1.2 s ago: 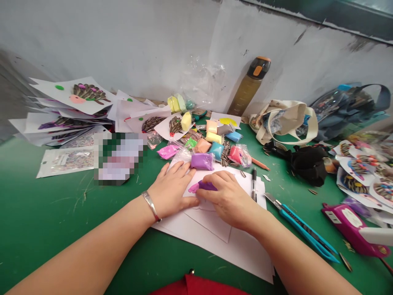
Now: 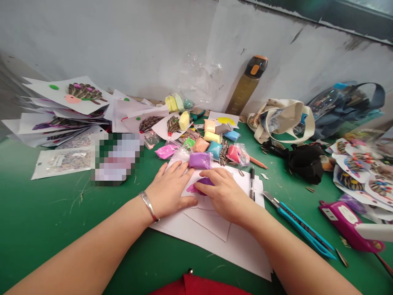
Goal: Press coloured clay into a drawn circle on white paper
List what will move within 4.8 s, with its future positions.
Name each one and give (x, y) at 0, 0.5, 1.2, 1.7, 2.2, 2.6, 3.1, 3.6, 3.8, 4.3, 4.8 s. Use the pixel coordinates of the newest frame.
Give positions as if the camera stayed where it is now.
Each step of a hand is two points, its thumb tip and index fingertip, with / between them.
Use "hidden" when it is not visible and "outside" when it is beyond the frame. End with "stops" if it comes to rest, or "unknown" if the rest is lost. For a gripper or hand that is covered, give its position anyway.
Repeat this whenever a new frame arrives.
right hand: (207, 191)/(195, 188) (206, 190)/(194, 187) (209, 193)/(194, 192) (213, 196)/(197, 196) (216, 193)/(199, 191) (215, 196)/(195, 192) (204, 194)/(192, 193) (203, 193)/(191, 192) (204, 193)/(191, 192) (203, 193)/(188, 189) (201, 194)/(188, 193)

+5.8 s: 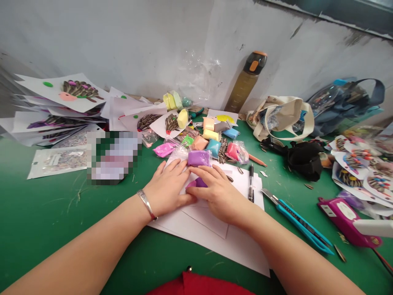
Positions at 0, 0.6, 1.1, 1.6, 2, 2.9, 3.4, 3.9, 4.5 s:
right hand: (204, 193)/(188, 193) (201, 192)/(186, 192) (204, 191)/(188, 188) (210, 187)/(194, 184) (212, 186)/(195, 183) (210, 192)/(192, 189) (210, 192)/(192, 189) (213, 189)/(196, 187) (218, 195)/(199, 194)

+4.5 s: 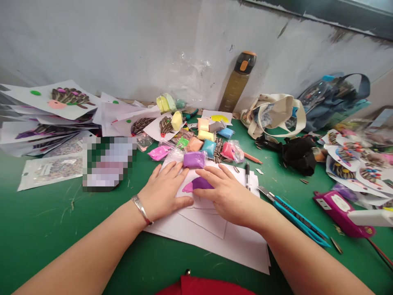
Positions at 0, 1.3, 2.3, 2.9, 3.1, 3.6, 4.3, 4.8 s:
left hand: (193, 198)/(190, 171) (186, 173)/(184, 160) (170, 153)/(169, 152) (173, 157)/(171, 158) (174, 156)/(171, 158) (171, 147)/(171, 148) (164, 145)/(169, 146) (168, 147)/(172, 150)
right hand: (215, 196)/(195, 196) (211, 163)/(201, 149) (214, 162)/(202, 148) (202, 179)/(198, 183) (200, 188)/(194, 188) (201, 188)/(194, 188) (198, 197)/(184, 197) (196, 199)/(184, 200)

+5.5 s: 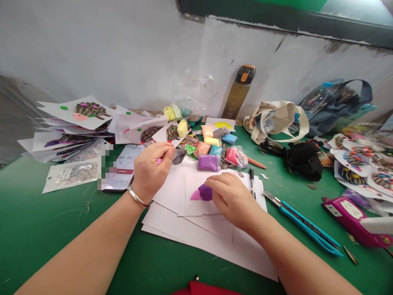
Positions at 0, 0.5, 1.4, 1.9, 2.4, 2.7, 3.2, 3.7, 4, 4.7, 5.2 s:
black clay in clear plastic bag: (179, 156) (184, 162) (208, 176) (203, 181) (199, 185) (199, 185) (199, 191) (199, 194) (199, 195) stops
left hand: (173, 151)/(176, 153) (178, 154)/(181, 157) (211, 177)/(211, 167) (213, 186)/(215, 180) (211, 186)/(208, 193) (210, 185)/(207, 194) (212, 183)/(204, 197) (213, 184)/(203, 200) (212, 181)/(201, 200) stops
right hand: (217, 192)/(205, 192) (220, 190)/(219, 195) (211, 186)/(208, 169) (220, 179)/(219, 178) (221, 181)/(218, 180) (220, 182)/(218, 186) (220, 184)/(214, 180) (218, 185)/(220, 190) (218, 183)/(221, 189) (219, 184)/(216, 188) (216, 185)/(210, 185)

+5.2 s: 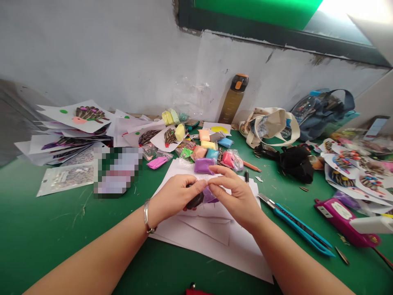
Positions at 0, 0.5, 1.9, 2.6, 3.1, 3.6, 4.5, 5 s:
black clay in clear plastic bag: (195, 198) (198, 192) (196, 181) stops
left hand: (208, 181)/(199, 201) (207, 177)/(205, 188) (205, 176)/(200, 187) (207, 178)/(203, 187) (207, 177)/(203, 185) (207, 175)/(203, 184) (206, 178)/(202, 186) (206, 177)/(201, 186)
right hand: (211, 187)/(206, 187) (214, 181)/(210, 184) (211, 189)/(202, 181) (208, 193)/(206, 193) (205, 193)/(204, 191) (207, 190)/(204, 185) (207, 193)/(214, 193) (212, 194)/(216, 187)

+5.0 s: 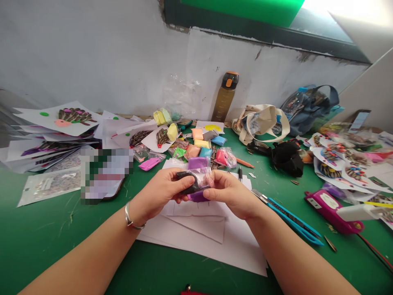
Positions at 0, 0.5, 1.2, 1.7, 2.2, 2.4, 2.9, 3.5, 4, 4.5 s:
black clay in clear plastic bag: (188, 181) (186, 180) (189, 185) (185, 180) (182, 179) (178, 174) (171, 169) (165, 169) (164, 169) (162, 170)
small pinch of black clay: hidden hidden hidden (202, 185) (207, 176) (213, 173) (209, 174) hidden hidden hidden
left hand: (197, 177)/(193, 187) (195, 177)/(191, 186) (199, 182)/(193, 190) (193, 175)/(187, 185) (192, 173)/(187, 181) (186, 168)/(183, 177) (180, 163)/(175, 169) (174, 164)/(170, 165) (181, 169)/(181, 162) (204, 185)/(209, 190)
right hand: (204, 194)/(208, 186) (208, 189)/(201, 183) (202, 190)/(207, 194) (204, 192)/(204, 185) (211, 177)/(211, 178) (217, 166)/(215, 172) (211, 177)/(210, 172) (208, 176)/(210, 180) (206, 177)/(206, 184) (204, 188)/(201, 190)

